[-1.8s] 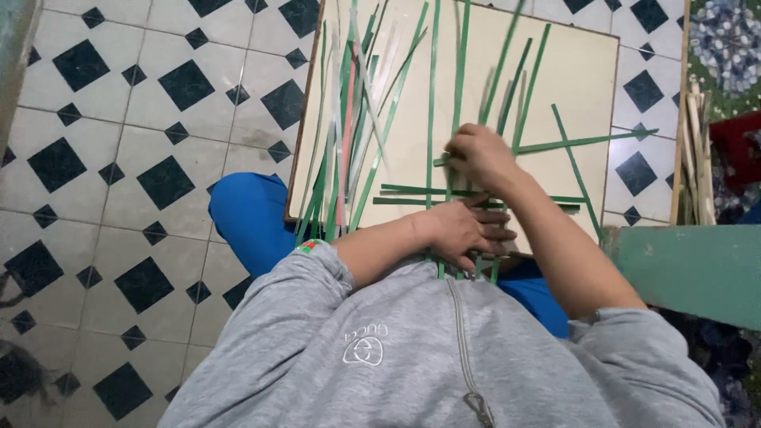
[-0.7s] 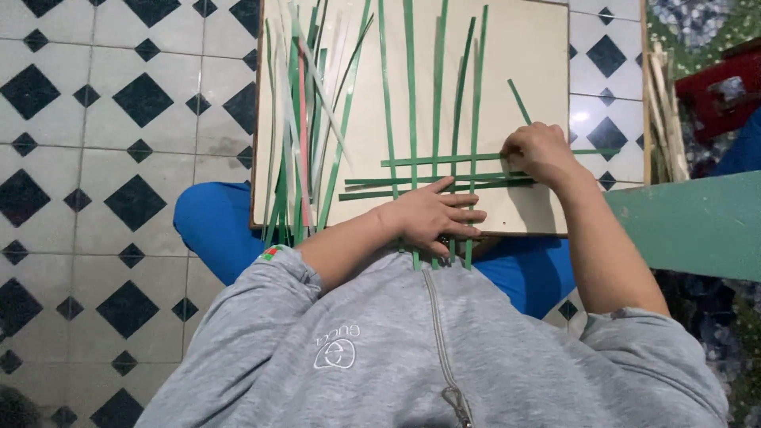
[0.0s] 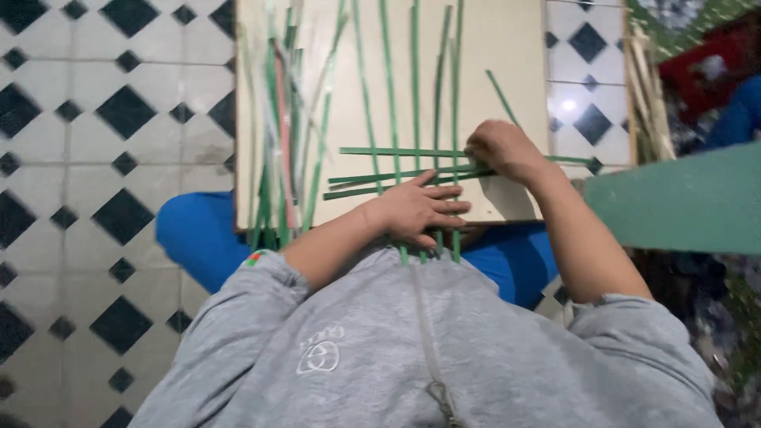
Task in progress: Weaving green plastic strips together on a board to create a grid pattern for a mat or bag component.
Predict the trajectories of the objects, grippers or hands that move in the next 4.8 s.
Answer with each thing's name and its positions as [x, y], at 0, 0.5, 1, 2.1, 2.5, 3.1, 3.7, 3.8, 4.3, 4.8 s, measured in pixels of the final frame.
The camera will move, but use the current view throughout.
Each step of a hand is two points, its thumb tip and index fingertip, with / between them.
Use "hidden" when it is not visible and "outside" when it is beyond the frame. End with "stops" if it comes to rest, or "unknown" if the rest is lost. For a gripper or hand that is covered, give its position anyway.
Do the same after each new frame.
green plastic strip: [466, 153] [454, 151] [453, 152] [452, 154] [453, 164] [454, 168] stops
white plastic strip: [300, 95] [300, 95] [300, 95] [300, 95] [300, 95] [300, 95] [300, 95] [300, 95] [300, 95] [292, 70]
left hand: [434, 248]/[466, 224] [431, 249]/[461, 224] [431, 253]/[462, 227] [433, 250]/[463, 230] [440, 256]/[439, 232] [437, 257]/[451, 231] [439, 260]/[444, 232] [437, 256]/[457, 230] [439, 253]/[454, 229] [438, 246]/[435, 229]
right hand: [476, 149]/[476, 140] [553, 164]/[551, 153] [547, 142]/[546, 147] [437, 159]/[420, 150] [430, 172]/[409, 167] [429, 172]/[407, 170] [427, 170]/[406, 175] [420, 170]/[403, 175] [363, 173]/[355, 178] [308, 129]/[317, 133]

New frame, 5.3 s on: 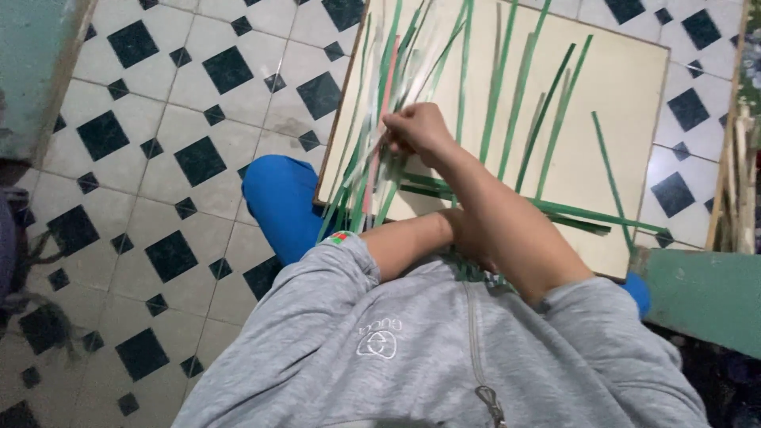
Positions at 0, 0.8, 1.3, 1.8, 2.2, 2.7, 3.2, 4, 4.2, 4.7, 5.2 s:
green plastic strip: [428, 93] [406, 132] [659, 85] [709, 211] [700, 208] [653, 211] [698, 197] [625, 201] [628, 201] [617, 201] [603, 180]
white plastic strip: [419, 74] [438, 73] hidden hidden hidden hidden hidden hidden hidden hidden hidden
left hand: [502, 270]/[501, 250] [515, 278]/[499, 248] [495, 267]/[532, 255] stops
right hand: [386, 119]/[389, 130] [374, 154]/[383, 154] [608, 106]/[588, 99] [600, 193]/[595, 187] [582, 194]/[578, 187] [569, 193]/[562, 183] [575, 189]/[569, 180] [535, 189]/[534, 184] [517, 184]/[519, 181] [513, 196]/[508, 173] [510, 171]/[511, 152]

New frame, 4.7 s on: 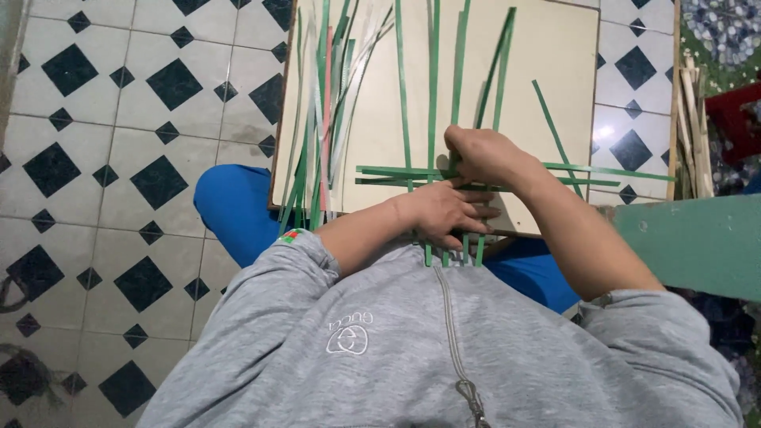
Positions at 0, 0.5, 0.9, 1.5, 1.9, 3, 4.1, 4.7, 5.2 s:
green plastic strip: [559, 166] [545, 148] [546, 154] [527, 165] [529, 151] [466, 139] [472, 169] [487, 164] [484, 168]
right hand: [463, 175]/[456, 153] [459, 152]/[457, 132] [520, 158]/[512, 149] [427, 162]/[418, 149] [427, 162]/[416, 145] [463, 142]/[448, 135] [522, 168]/[521, 164] [520, 165]/[513, 163] [528, 171]/[519, 164]

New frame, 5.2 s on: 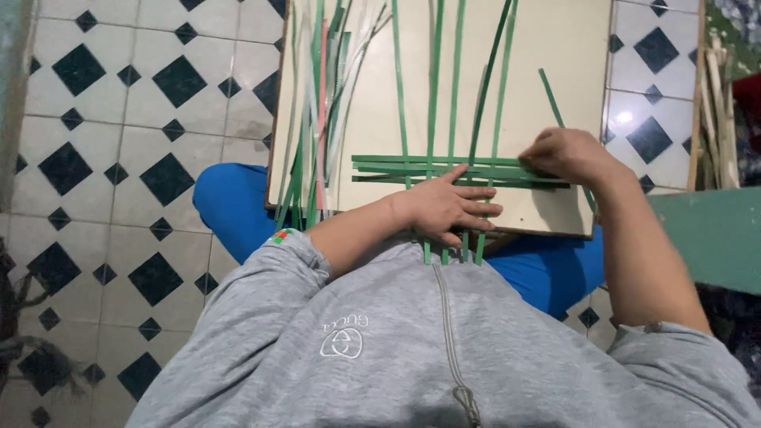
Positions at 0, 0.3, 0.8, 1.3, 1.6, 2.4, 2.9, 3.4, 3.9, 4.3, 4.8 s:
left hand: [459, 246]/[494, 228] [469, 245]/[482, 227] [460, 241]/[474, 217] [414, 277]/[440, 252] [404, 298]/[435, 273] [460, 246]/[500, 222] [455, 238]/[489, 224] [454, 244]/[486, 227] [454, 249]/[492, 235] [453, 252]/[492, 232] [458, 253]/[492, 226]
right hand: [531, 164]/[522, 156] [412, 176]/[407, 167] [373, 166]/[374, 167] [370, 161]/[371, 162] [369, 157]/[370, 159] [370, 160]/[370, 161] [486, 150]/[485, 146] [457, 159]/[449, 152] [451, 156]/[437, 158] [485, 195]/[462, 153] [458, 196]/[450, 155]

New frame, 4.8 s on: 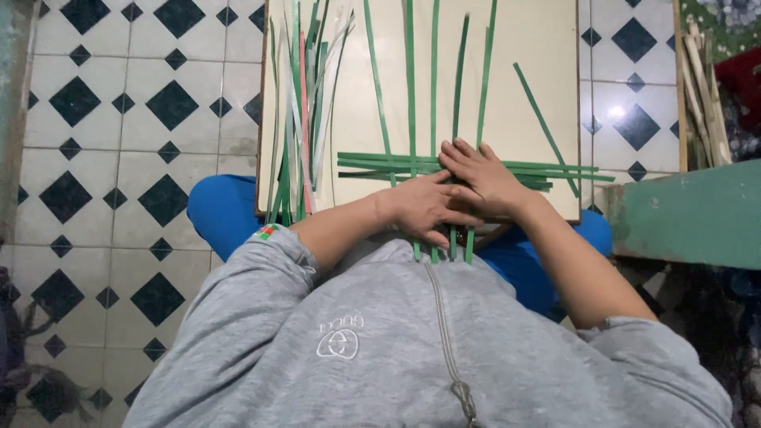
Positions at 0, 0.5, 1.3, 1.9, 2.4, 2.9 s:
left hand: [448, 248]/[481, 219] [398, 196]/[392, 123] [402, 207]/[402, 133] [442, 223]/[464, 168] [444, 224]/[466, 181] [445, 223]/[465, 184]
right hand: [446, 193]/[435, 153] [440, 198]/[434, 152] [439, 196]/[433, 152] [453, 175]/[436, 159] [475, 195]/[479, 177] [466, 227]/[481, 195]

